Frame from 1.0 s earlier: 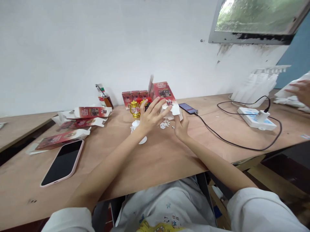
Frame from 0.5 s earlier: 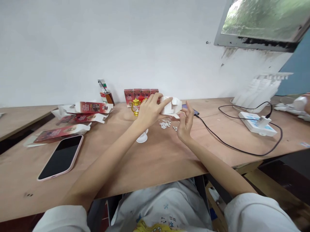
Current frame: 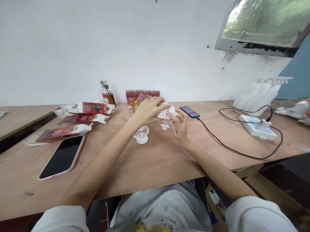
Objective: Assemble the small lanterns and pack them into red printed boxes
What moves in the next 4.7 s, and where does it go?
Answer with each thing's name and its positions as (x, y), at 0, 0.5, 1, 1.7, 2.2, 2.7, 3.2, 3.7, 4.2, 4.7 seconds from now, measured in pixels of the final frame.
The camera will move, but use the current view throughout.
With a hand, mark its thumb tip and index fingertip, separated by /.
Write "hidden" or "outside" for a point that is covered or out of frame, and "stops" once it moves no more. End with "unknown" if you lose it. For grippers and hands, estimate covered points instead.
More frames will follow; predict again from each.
red printed box: (155, 106) (156, 107) (154, 110) (147, 111) (146, 110) (146, 110) (146, 110) (146, 111) (153, 109) (166, 112)
left hand: (167, 118)/(168, 106) (165, 117)/(166, 104) (166, 117)/(166, 106) (166, 122)/(167, 115) (166, 122)/(168, 115) (167, 123)/(166, 116) (168, 123)/(167, 116) (170, 125)/(169, 117) (172, 130)/(173, 124) (167, 115)/(169, 106)
right hand: (172, 122)/(169, 113) (178, 117)/(176, 110) (181, 114)/(177, 110) (169, 119)/(171, 117) (168, 119)/(171, 117) (167, 120)/(170, 118) (168, 121)/(170, 113) (167, 122)/(169, 115) (180, 114)/(163, 116) (163, 125)/(173, 106)

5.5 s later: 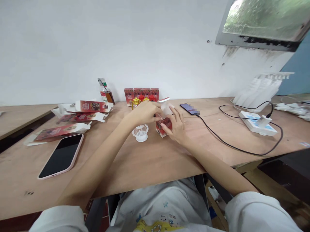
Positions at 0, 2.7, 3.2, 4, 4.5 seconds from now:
small white lantern: (140, 132) (157, 108) (157, 111) (157, 113) (158, 117)
left hand: (160, 117)/(159, 119) (157, 104)/(152, 100) (158, 109)/(154, 104) (157, 113)/(157, 107) (157, 118)/(158, 114)

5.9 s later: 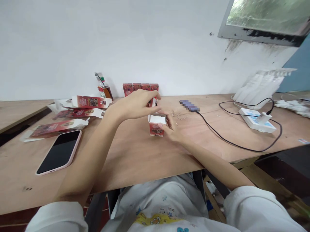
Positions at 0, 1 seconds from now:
left hand: (161, 108)/(159, 102) (165, 120)/(163, 114)

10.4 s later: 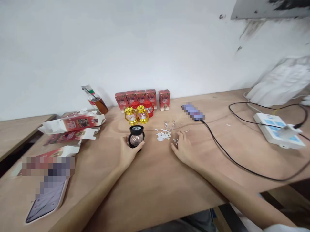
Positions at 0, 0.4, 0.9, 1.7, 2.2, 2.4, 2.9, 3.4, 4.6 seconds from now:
small black lantern: hidden (136, 141) (145, 138) (143, 138) (150, 143) (151, 145) (151, 146) (151, 146) (147, 141)
right hand: (173, 143)/(175, 134) (174, 141)/(174, 140) (175, 139)/(172, 139) (165, 141)/(161, 139) (161, 148)/(157, 147) (160, 148)/(155, 148) (159, 151)/(152, 149) (156, 151)/(154, 152) (171, 136)/(175, 135)

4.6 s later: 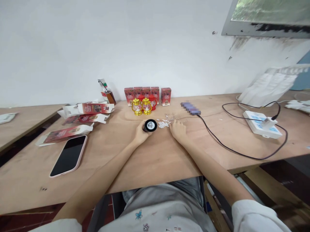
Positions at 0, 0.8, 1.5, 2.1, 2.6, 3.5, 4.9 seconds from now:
small black lantern: (150, 126) (150, 126) (155, 129) (154, 130) (152, 126) (154, 130) (152, 126)
right hand: (170, 125)/(174, 124) (169, 132)/(166, 131) (162, 125)/(163, 126) (160, 128)/(159, 129) (164, 135)/(165, 136) (159, 129)/(158, 130) (161, 129)/(160, 127)

